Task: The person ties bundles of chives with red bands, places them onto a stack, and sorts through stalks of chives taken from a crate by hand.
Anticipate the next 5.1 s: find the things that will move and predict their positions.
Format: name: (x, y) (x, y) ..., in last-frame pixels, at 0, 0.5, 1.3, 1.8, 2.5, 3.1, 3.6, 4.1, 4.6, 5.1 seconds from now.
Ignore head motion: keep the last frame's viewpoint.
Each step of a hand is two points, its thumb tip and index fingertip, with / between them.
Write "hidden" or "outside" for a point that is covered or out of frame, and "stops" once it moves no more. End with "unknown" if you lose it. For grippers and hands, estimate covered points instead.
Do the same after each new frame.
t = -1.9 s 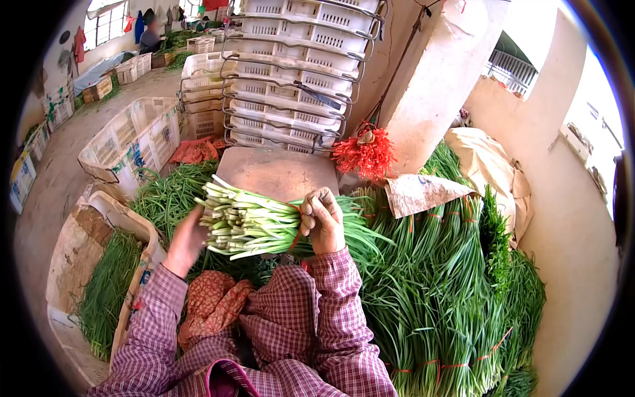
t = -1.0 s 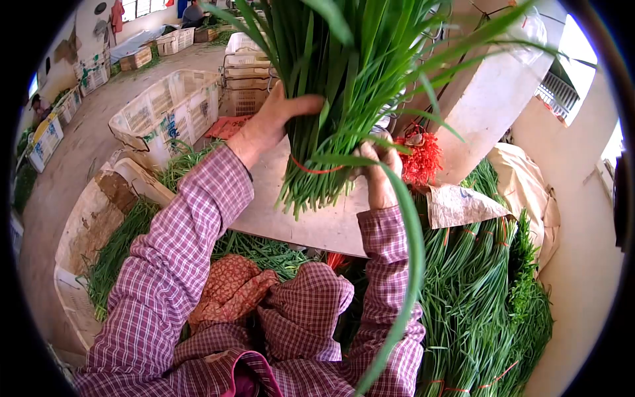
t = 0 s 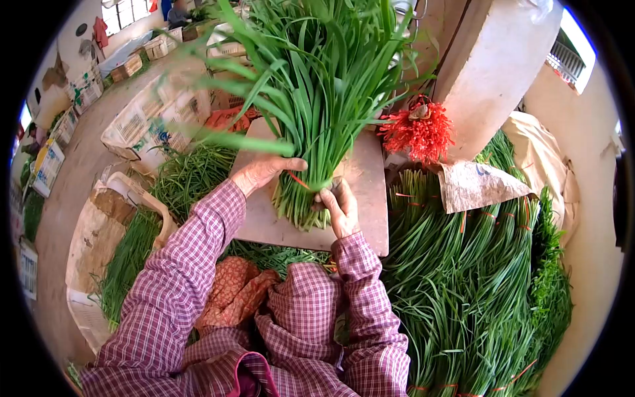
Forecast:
chive bundle tied with a red band: (317, 134) (345, 143) (336, 206) (333, 206) (330, 204) (334, 204) (334, 202) (335, 216) (333, 212) (337, 221)
single chive stalk with pale stem: hidden hidden hidden (243, 208) (196, 174) (241, 61) (308, 173) (316, 181) stops
left hand: (309, 166)/(311, 136) (345, 156)/(344, 127) (252, 228)/(244, 223) (225, 215)/(221, 213) (125, 170)/(122, 167) (194, 104)/(192, 105) (294, 248)/(297, 182) (276, 236)/(301, 186) (291, 233)/(303, 189) (292, 231)/(312, 189)
right hand: (322, 183)/(322, 186) (330, 183)/(330, 185) (333, 203)/(333, 204) (333, 201)/(334, 202) (332, 200)/(332, 201) (331, 200)/(333, 201) (327, 186)/(329, 191) (330, 172)/(330, 174) (336, 161)/(337, 156) (344, 209)/(350, 206)

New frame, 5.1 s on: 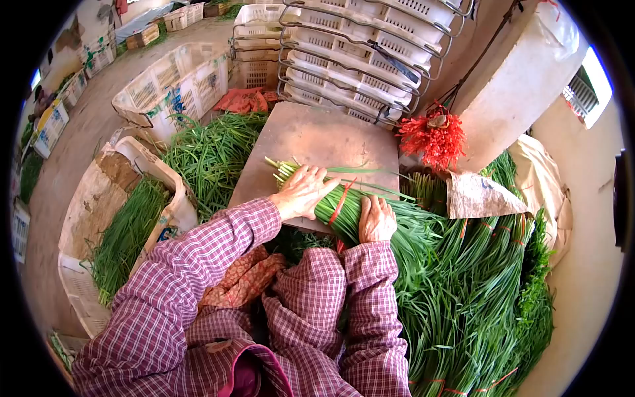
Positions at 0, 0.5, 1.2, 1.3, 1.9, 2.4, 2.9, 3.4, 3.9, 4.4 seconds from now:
chive bundle tied with a red band: (355, 210) (344, 203) (342, 198) (345, 198) (356, 205) (362, 207) stops
left hand: (311, 214)/(337, 177) (310, 215)/(333, 176) (315, 160)/(308, 151) (312, 162)/(309, 149) (322, 223)/(339, 176) stops
right hand: (364, 199)/(368, 198) (345, 175)/(346, 177) (352, 165)/(350, 168) (354, 166)/(351, 169) (354, 169)/(354, 167) (367, 226)/(370, 223) (351, 233)/(354, 232) (356, 225)/(361, 222) (356, 222)/(363, 216) (360, 221)/(366, 219)

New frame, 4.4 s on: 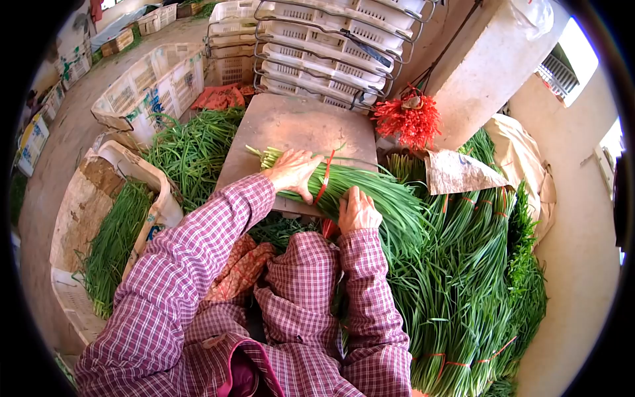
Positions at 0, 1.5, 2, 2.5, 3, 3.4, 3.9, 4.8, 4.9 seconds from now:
chive bundle tied with a red band: (345, 186) (328, 184) (312, 170) (312, 181) (322, 180) (341, 191) stops
left hand: (306, 203)/(318, 157) (309, 205)/(321, 165) (308, 180)/(303, 164) (301, 185)/(297, 172) (301, 200)/(299, 170) (306, 208)/(324, 161) (302, 194)/(321, 164) (302, 205)/(322, 169) (303, 206)/(324, 169)
right hand: (342, 199)/(348, 197) (334, 154)/(334, 157) (317, 149)/(318, 151) (318, 148)/(322, 150) (303, 197)/(303, 198) (311, 183)/(306, 184) (302, 208)/(300, 209) (384, 214)/(387, 218) (383, 226)/(384, 233)

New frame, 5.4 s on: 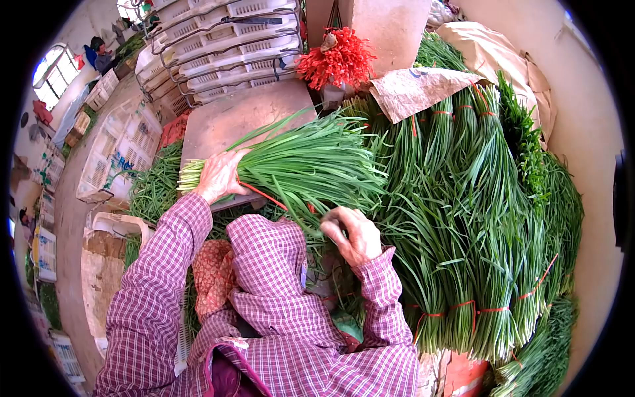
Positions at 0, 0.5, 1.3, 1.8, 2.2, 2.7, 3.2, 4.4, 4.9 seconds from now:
chive bundle tied with a red band: (280, 165) (281, 164) (280, 163) (279, 162) (280, 163) (247, 142) (130, 211) (79, 276) (84, 280)
single long green chive leaf: hidden hidden hidden hidden hidden hidden hidden (203, 286) (139, 332)
left hand: (245, 193)/(247, 150) (245, 193)/(247, 149) (245, 194)/(247, 150) (243, 194)/(246, 150) (244, 198)/(248, 144) (226, 170)/(228, 141) (118, 221)/(133, 201) (72, 298)/(77, 262) (77, 297)/(82, 259)
right hand: (332, 220)/(332, 215) (339, 178)/(345, 177) (337, 173)/(346, 164) (331, 174)/(339, 166) (326, 191)/(329, 188) (361, 197)/(369, 187) (176, 266)/(183, 215) (264, 300)/(269, 291) (127, 306)/(115, 300)

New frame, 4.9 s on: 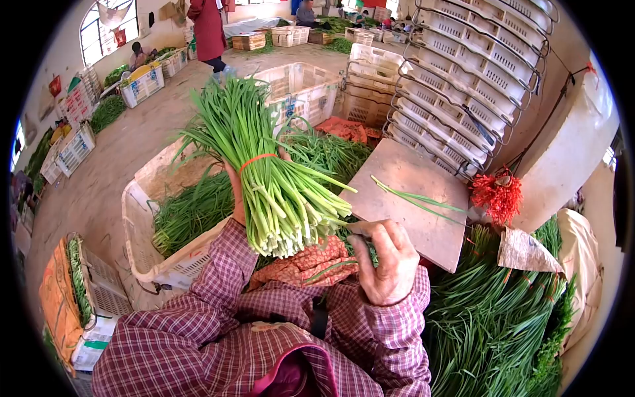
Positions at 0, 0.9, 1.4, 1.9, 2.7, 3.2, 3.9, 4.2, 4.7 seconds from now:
chive bundle tied with a red band: (256, 162) (269, 174) (270, 166) (301, 135) (286, 159) (378, 173) (502, 283) (476, 321) (479, 335)
left hand: (228, 161)/(275, 148) (244, 162)/(286, 155) (254, 161)/(286, 163) (219, 152)/(282, 125) (275, 159)/(302, 156) (335, 183)/(345, 163) (509, 221)/(513, 212) (493, 230)/(495, 228) (470, 293)/(470, 298)
right hand: (353, 241)/(358, 229) (371, 214)/(371, 205) (305, 241)/(326, 190) (358, 226)/(348, 193) (298, 238)/(334, 186) (356, 250)/(436, 195) (461, 327)/(508, 304) (436, 354)/(478, 338) (449, 360)/(482, 352)

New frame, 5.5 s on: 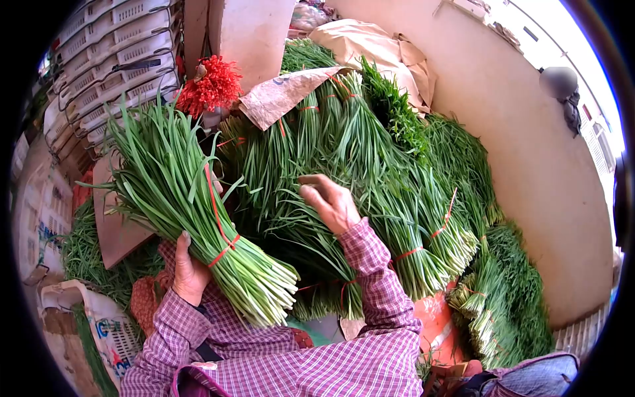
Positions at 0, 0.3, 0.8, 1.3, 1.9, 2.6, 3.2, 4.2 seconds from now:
chive bundle tied with a red band: (198, 218) (211, 216) (211, 213) (212, 216) (212, 214) (214, 212) (205, 205) (433, 190)
left hand: (184, 234)/(206, 213) (194, 236)/(210, 219) (198, 235)/(213, 218) (199, 237)/(213, 222) (200, 237)/(214, 221) (203, 235)/(215, 220) (224, 244)/(228, 221) (179, 205)/(200, 193)
right hand: (303, 190)/(305, 182) (351, 162)/(349, 161) (349, 154)/(358, 154) (351, 155)/(357, 155) (350, 142)/(356, 144) (361, 131)/(361, 133) (231, 280)/(252, 202) (435, 223)/(457, 197)

